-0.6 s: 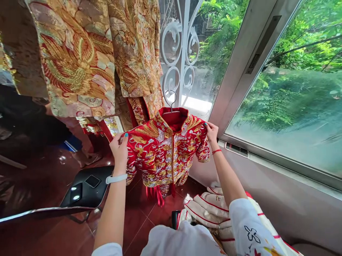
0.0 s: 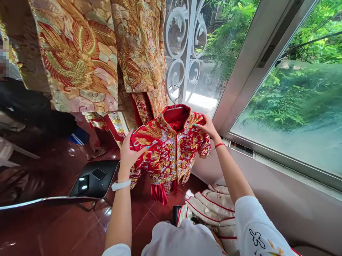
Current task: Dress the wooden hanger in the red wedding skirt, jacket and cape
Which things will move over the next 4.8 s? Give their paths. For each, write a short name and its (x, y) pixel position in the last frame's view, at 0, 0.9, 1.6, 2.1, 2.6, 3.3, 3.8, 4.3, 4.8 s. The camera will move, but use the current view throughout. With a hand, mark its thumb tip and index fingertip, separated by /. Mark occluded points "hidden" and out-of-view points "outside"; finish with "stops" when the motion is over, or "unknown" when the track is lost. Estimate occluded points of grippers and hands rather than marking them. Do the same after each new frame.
red embroidered wedding jacket: (171, 146) (170, 148) (172, 154) (172, 145) stops
left hand: (145, 147)/(131, 132) (140, 164)/(127, 164) (156, 191)/(154, 193) (168, 175)/(165, 167) (165, 163)/(163, 156) (130, 140)/(123, 133) (126, 145)/(126, 144) (142, 139)/(131, 128) (141, 148)/(128, 142)
right hand: (196, 123)/(198, 115) (210, 144)/(214, 138) (185, 181)/(190, 186) (181, 168)/(187, 158) (179, 156)/(181, 144) (205, 122)/(202, 119) (202, 119)/(198, 117) (199, 128)/(201, 122) (205, 136)/(208, 133)

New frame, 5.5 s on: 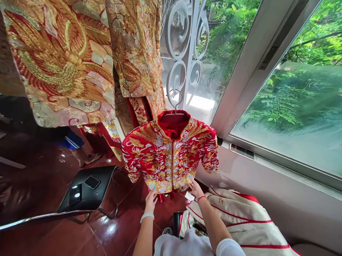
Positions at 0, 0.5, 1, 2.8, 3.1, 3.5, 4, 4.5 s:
wooden hanger with black arms: hidden hidden hidden (215, 247) (208, 234) (207, 197) (187, 170) (180, 155)
left hand: (156, 189)/(154, 192) (158, 191)/(155, 189) (159, 166)/(166, 159) (175, 173)/(180, 161) (163, 155)/(161, 142) (166, 161)/(161, 144) (157, 202)/(163, 191) (149, 185)/(155, 174)
right hand: (189, 177)/(189, 181) (190, 184)/(192, 181) (191, 161)/(192, 149) (216, 251)/(213, 247) (212, 248)/(207, 235) (211, 199)/(209, 197) (191, 169)/(187, 174) (187, 146)/(176, 142)

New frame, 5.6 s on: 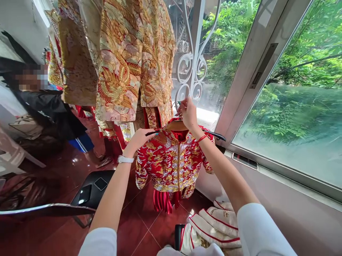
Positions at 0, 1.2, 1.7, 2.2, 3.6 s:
cream skirt with red trim: (215, 229) (215, 229) (258, 246) outside (188, 255)
left hand: (158, 133)/(156, 135) (138, 221)/(139, 215) (160, 230)/(160, 228) (241, 238)/(238, 211) (168, 250)/(176, 213)

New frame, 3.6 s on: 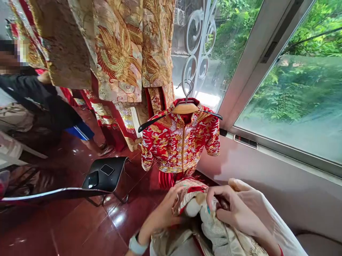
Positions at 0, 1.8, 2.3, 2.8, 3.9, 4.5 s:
cream skirt with red trim: (200, 217) (185, 183) (188, 173) (180, 165) (190, 170) (183, 166)
left hand: (181, 215)/(185, 187) (155, 171)/(160, 162) (155, 152)/(160, 145) (144, 139)/(148, 138) (157, 169)/(163, 169) (141, 147)/(144, 144)
right hand: (217, 217)/(212, 212) (213, 167)/(209, 160) (216, 141)/(222, 126) (210, 127)/(213, 115) (207, 128)/(210, 117) (215, 124)/(220, 114)

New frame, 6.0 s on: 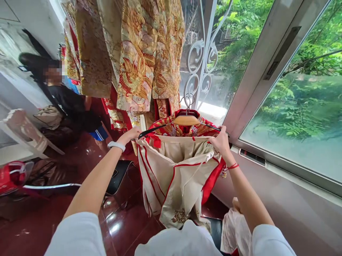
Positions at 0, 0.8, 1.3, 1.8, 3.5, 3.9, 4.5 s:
cream skirt with red trim: (179, 174) (181, 172) (181, 174) (181, 170) (184, 176) (189, 168) (190, 162)
left hand: (141, 138)/(143, 139) (145, 129)/(153, 127) (139, 132)/(148, 130) unknown
right hand: (211, 139)/(216, 129) (214, 141)/(217, 127) (213, 137)/(214, 125) (212, 140)/(211, 127) (225, 158)/(226, 158) (232, 128)/(227, 128) (233, 121)/(230, 119)

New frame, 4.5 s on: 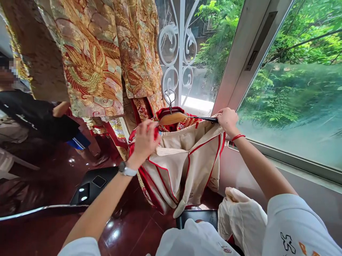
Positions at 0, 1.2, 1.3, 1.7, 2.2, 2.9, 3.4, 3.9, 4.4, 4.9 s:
cream skirt with red trim: (179, 164) (174, 166) (173, 167) (171, 165) (171, 168) (171, 162) stops
left hand: (162, 133)/(164, 122) (142, 134)/(133, 130) (136, 136)/(133, 135) (140, 123)/(140, 125) (155, 137)/(152, 138) (171, 170)/(169, 166) (173, 181)/(173, 178) (174, 185)/(176, 185) (178, 186)/(179, 186) (175, 184)/(178, 182)
right hand: (219, 116)/(216, 114) (205, 129)/(204, 119) (204, 126)/(203, 121) (197, 121)/(194, 125) (190, 133)/(190, 122) (178, 170)/(178, 161) (176, 177)/(177, 176) (178, 179)/(179, 177) (180, 181)/(179, 181) (174, 173)/(181, 179)

